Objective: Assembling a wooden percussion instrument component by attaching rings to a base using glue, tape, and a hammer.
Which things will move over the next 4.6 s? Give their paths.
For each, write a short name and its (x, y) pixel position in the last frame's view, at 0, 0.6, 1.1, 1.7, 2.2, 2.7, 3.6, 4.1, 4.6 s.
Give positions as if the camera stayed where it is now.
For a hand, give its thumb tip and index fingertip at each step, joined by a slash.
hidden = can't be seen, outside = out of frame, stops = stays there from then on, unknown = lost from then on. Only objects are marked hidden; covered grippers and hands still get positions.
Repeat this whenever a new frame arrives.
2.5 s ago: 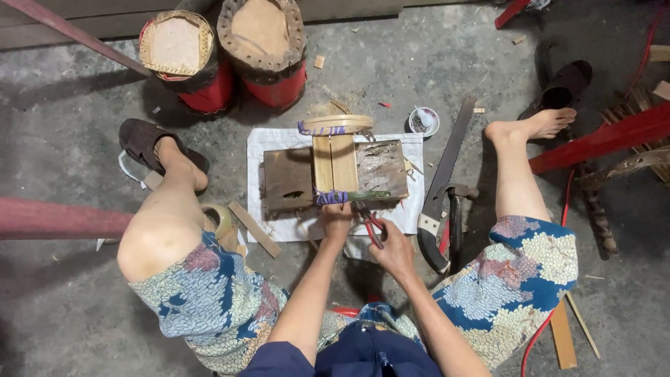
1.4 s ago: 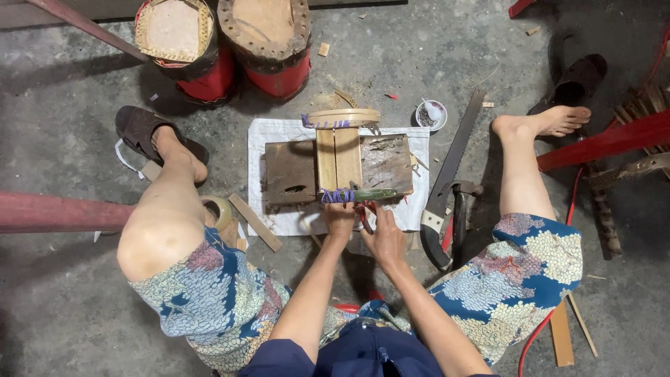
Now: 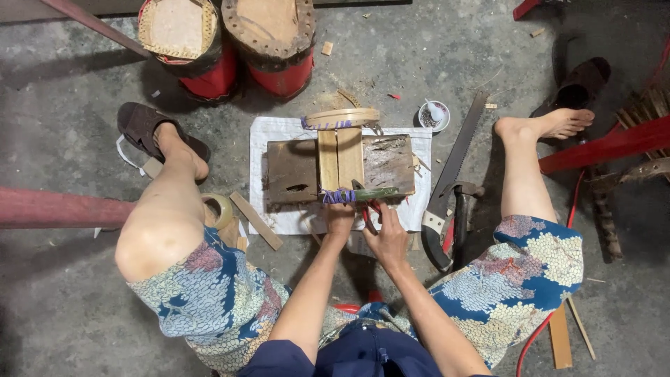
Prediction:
left hand: (349, 199)/(347, 196) (347, 199)/(346, 199) (349, 193)/(347, 192) (347, 210)/(342, 213) (338, 205)/(323, 195) (332, 199)/(327, 197) (337, 196)/(332, 194) stops

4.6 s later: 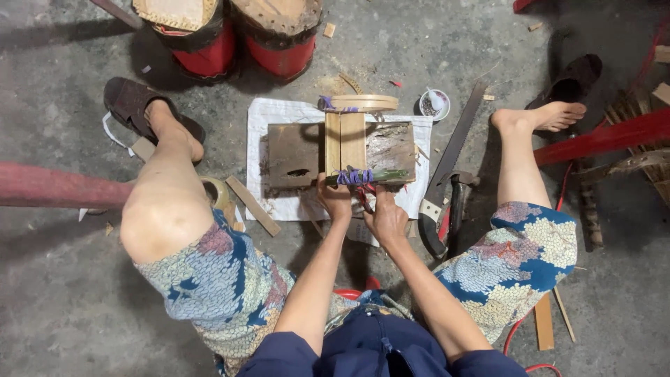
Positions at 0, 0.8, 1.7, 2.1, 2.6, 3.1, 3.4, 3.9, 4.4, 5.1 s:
red-handled pliers: (364, 193) (380, 193) (417, 192) (404, 174) stops
left hand: (338, 180)/(336, 178) (339, 184)/(336, 180) (339, 182)/(334, 182) (339, 183)/(333, 182) (340, 180)/(335, 180) (339, 179)/(335, 181) (339, 182)/(336, 181) (340, 182)/(336, 182) (361, 187)/(357, 187) (359, 189)/(365, 195)
right hand: (367, 212)/(377, 189) (380, 210)/(391, 191) (402, 210)/(421, 200) (396, 192)/(418, 185) (361, 184)/(365, 187) (363, 186)/(364, 190) (361, 187)/(364, 191) (388, 177)/(392, 176) (388, 176)/(391, 181) (387, 173)/(390, 173)

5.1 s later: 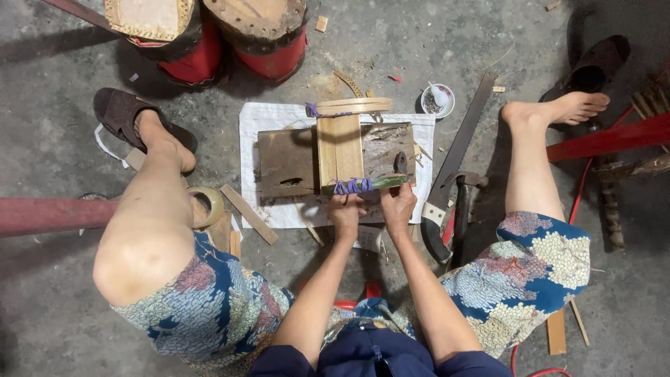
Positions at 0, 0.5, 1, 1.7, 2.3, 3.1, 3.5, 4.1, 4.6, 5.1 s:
red-handled pliers: (401, 175) (401, 175) (398, 187) (370, 201) (374, 205) stops
left hand: (358, 194)/(365, 201) (341, 193)/(359, 198) (355, 187)/(361, 202) (353, 189)/(356, 199) (355, 190)/(354, 197) (338, 198)/(333, 183) (338, 187)/(326, 179) (341, 188)/(329, 178) (340, 190)/(328, 178) (340, 189)/(334, 181)
right hand: (385, 181)/(388, 181) (382, 179)/(387, 178) (389, 211)/(411, 179) (371, 226)/(380, 197) (373, 224)/(382, 193) (372, 227)/(385, 202) (370, 222)/(381, 203) (372, 213)/(382, 197) (376, 222)/(384, 199) (377, 223)/(385, 208)

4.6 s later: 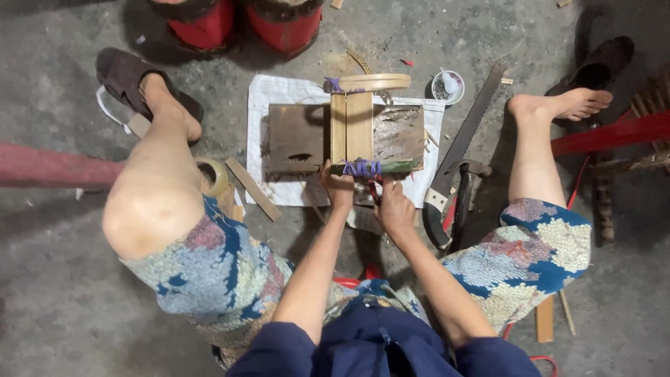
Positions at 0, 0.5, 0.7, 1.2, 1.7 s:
bamboo slat frame with two rings: (354, 127) (355, 128) (353, 125) (353, 114) (352, 113)
red-handled pliers: (375, 187) (380, 189) (410, 202) (402, 171) (398, 169)
left hand: (345, 174)/(333, 161) (345, 174)/(339, 165) (346, 174)/(342, 166) (353, 159)/(325, 158) (348, 159)/(341, 160)
right hand: (379, 208)/(389, 185) (382, 207)/(390, 193) (403, 228)/(413, 213) (391, 188)/(414, 167) (385, 190)/(415, 161)

